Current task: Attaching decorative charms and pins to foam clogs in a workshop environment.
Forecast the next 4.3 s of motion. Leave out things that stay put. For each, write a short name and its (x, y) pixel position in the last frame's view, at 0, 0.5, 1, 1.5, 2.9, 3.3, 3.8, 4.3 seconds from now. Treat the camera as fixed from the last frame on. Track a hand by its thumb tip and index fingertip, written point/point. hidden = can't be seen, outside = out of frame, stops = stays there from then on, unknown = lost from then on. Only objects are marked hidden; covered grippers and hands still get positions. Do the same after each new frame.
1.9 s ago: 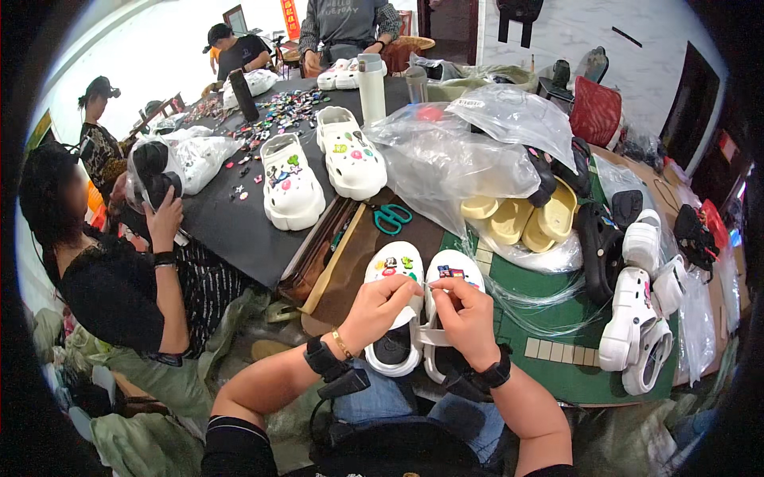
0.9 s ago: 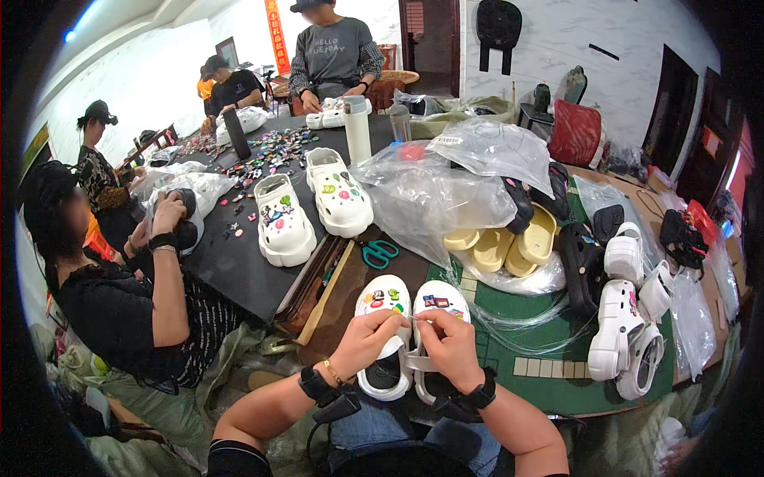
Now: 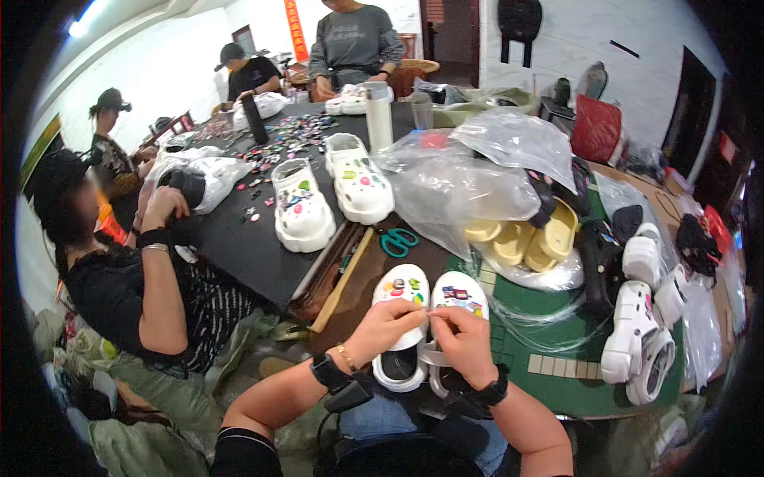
white clog with cartoon mouse and flower charms: (400, 326) (400, 326) (400, 326) (400, 326) (400, 326) (400, 326) (400, 323) (417, 355)
white clog with flag and green charms: (457, 330) (457, 330) (457, 330) (457, 330) (457, 330) (452, 327) (460, 323) (479, 341)
white platform clog with star and blue charms: (302, 206) (302, 206) (302, 206) (302, 206) (302, 206) (302, 206) (312, 194) (368, 187)
white platform clog with pink and green charms: (358, 179) (358, 179) (358, 179) (358, 179) (358, 179) (358, 179) (361, 178) (403, 228)
left hand: (422, 316)/(424, 315) (425, 321)/(426, 318) (431, 318)/(429, 316) (429, 316)/(424, 313) (319, 197)/(303, 179) (330, 176)/(317, 147) (341, 172)/(339, 154) (344, 226)/(350, 221)
right hand: (434, 320)/(433, 313) (440, 320)/(439, 317) (442, 319)/(442, 319) (442, 319)/(440, 315) (468, 349)/(482, 322) (444, 379)/(449, 352) (411, 366)/(432, 341) (447, 375)/(453, 365)

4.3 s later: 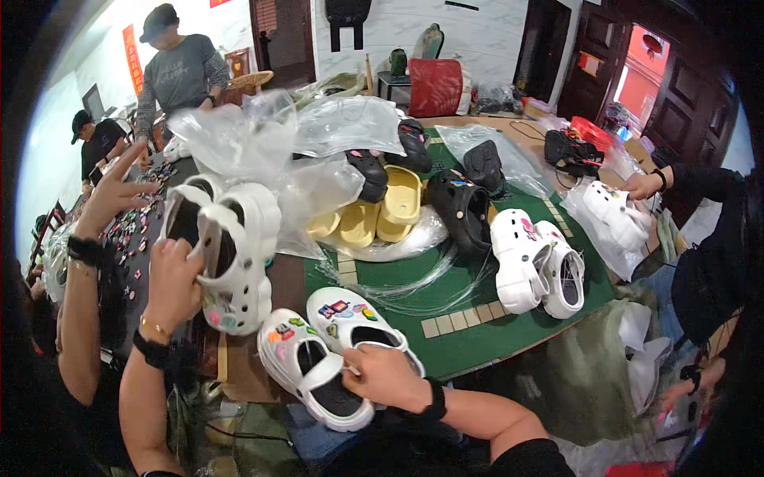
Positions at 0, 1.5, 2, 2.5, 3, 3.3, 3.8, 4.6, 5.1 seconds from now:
white clog with cartoon mouse and flower charms: (310, 367) (493, 217) stops
white clog with flag and green charms: (361, 332) (541, 205) stops
white platform clog with star and blue charms: (191, 233) (308, 284) (308, 323) (312, 331) (317, 332) (321, 329) stops
white platform clog with pink and green charms: (239, 256) (288, 364) (257, 348) (257, 349) (254, 348) (250, 343) (250, 343) (258, 349) (259, 347)
thin clear plastic tie string: hidden hidden hidden hidden (396, 283) (392, 285) (391, 280) (290, 369) (286, 359)
left hand: (192, 275)/(195, 269) (283, 359)/(275, 337) (268, 350)/(258, 332) (295, 377)/(269, 345) (303, 371)/(289, 351) (324, 379)/(320, 366) (312, 361)/(290, 339) (266, 363)/(271, 355) (258, 357)/(258, 355)
right hand: (346, 374)/(348, 363) (354, 305)/(345, 284) (360, 360)/(346, 341) (356, 354)/(356, 342) (394, 283)/(396, 279) (390, 284)/(391, 283) (394, 282)/(394, 278) (307, 383)/(308, 380) (313, 378)/(310, 373)

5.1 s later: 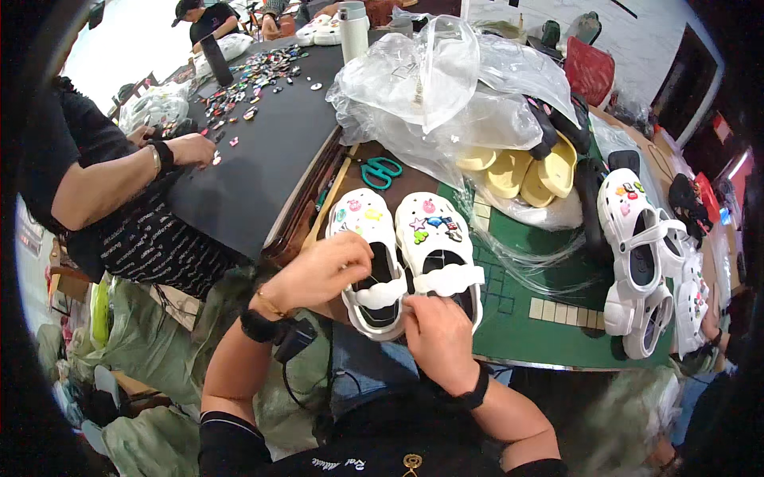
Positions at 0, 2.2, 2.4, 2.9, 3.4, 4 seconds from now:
thin clear plastic tie string: (392, 284) (461, 233) (450, 232) (449, 242) (440, 241) (440, 242)
left hand: (361, 271)/(361, 269) (456, 244)/(453, 244) (432, 217)/(442, 239) (438, 244)/(445, 245) (428, 233)/(434, 232) (427, 238)/(435, 238)
right hand: (411, 314)/(411, 308) (459, 252)/(459, 231) (465, 241)/(457, 234) (462, 242)/(452, 241) (456, 251)/(448, 253) (452, 253)/(445, 256)

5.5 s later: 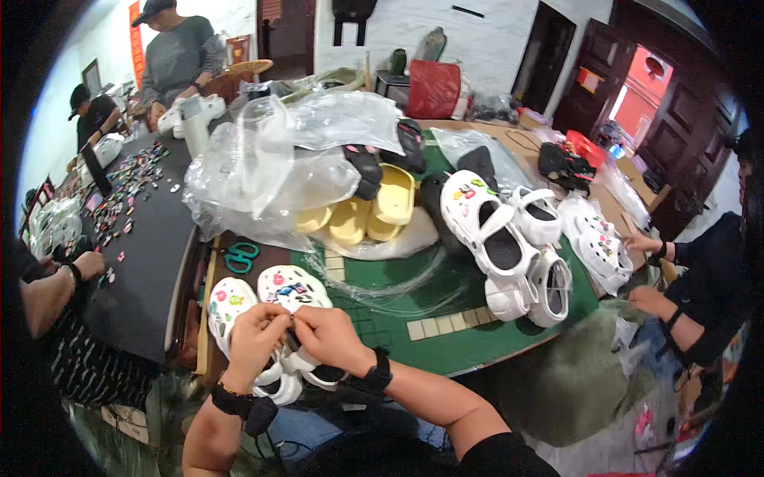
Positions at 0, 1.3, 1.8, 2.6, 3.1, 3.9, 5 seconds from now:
large clear plastic bag: (276, 202) (276, 202) (276, 202) (276, 202) (276, 202) (276, 202) (232, 207)
clear plastic bag with white label: (344, 122) (344, 122) (344, 122) (344, 122) (335, 125) (362, 81) (496, 167)
crumpled clear plastic bag: (245, 155) (245, 155) (245, 155) (245, 155) (228, 176) (320, 127) (541, 193)
thin clear plastic tie string: (291, 316) hidden hidden hidden (288, 346) stops
left hand: (284, 317)/(287, 314) (239, 288)/(225, 272) (196, 255)/(178, 256) (188, 273)/(165, 268) (189, 280)/(163, 268) stops
right hand: (294, 321)/(299, 325) (311, 302)/(311, 288) (304, 154)/(286, 78) (302, 216)/(274, 168) (286, 169)/(279, 161) (376, 83)/(378, 79) (273, 190)/(297, 132)

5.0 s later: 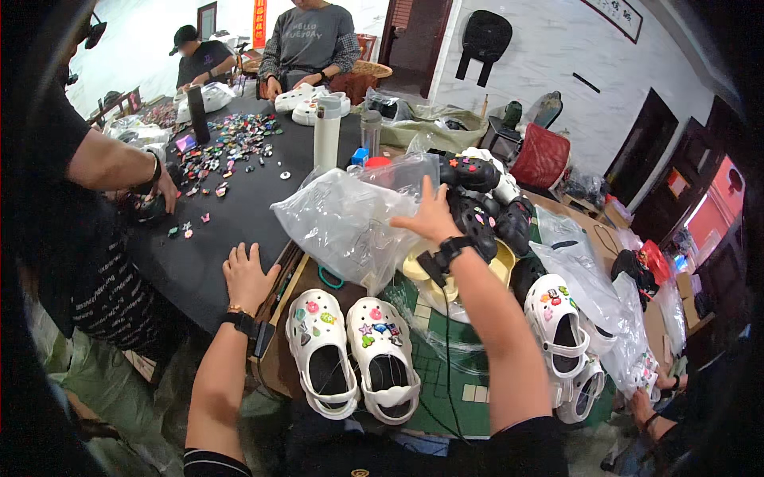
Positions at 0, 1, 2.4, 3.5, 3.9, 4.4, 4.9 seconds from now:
white platform clog with star and blue charms: (383, 359) (383, 359) (380, 362) (376, 339) (387, 344) stops
white platform clog with pink and green charms: (321, 352) (321, 352) (321, 355) (319, 328) stops
large clear plastic bag: (349, 223) (603, 226) (596, 291) stops
thin clear plastic tie string: (356, 367) (356, 367) hidden (344, 345) (353, 357) (358, 354) hidden
left hand: (274, 267)/(252, 245) (276, 266)/(255, 244) (309, 376)/(293, 336) (301, 359)/(303, 361) (311, 374)/(307, 378) (323, 370)/(321, 352) (362, 359)/(356, 353)
right hand: (395, 224)/(433, 176) (652, 265)/(653, 261) (384, 413)/(400, 363) (373, 395)/(400, 343) (390, 408)/(413, 351) (389, 402)/(413, 348) (394, 401)/(413, 354)

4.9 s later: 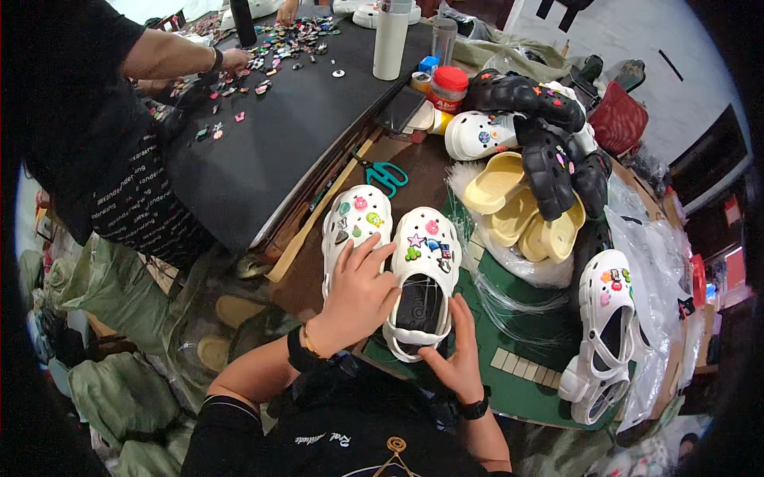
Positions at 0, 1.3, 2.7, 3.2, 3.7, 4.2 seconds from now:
white platform clog with star and blue charms: (421, 283) (513, 328) (655, 277) stops
white platform clog with pink and green charms: (356, 253) (435, 301) (633, 221) stops
left hand: (395, 296)/(389, 287) (315, 268)/(328, 261) (340, 290)/(341, 287) (330, 286)/(329, 286) (344, 294)/(344, 292) (324, 280)/(325, 281)
right hand: (418, 350)/(453, 300) (501, 348)/(512, 325) (591, 224)/(596, 194) (449, 429)/(453, 435) (434, 361)/(430, 365) (426, 460)/(404, 456)

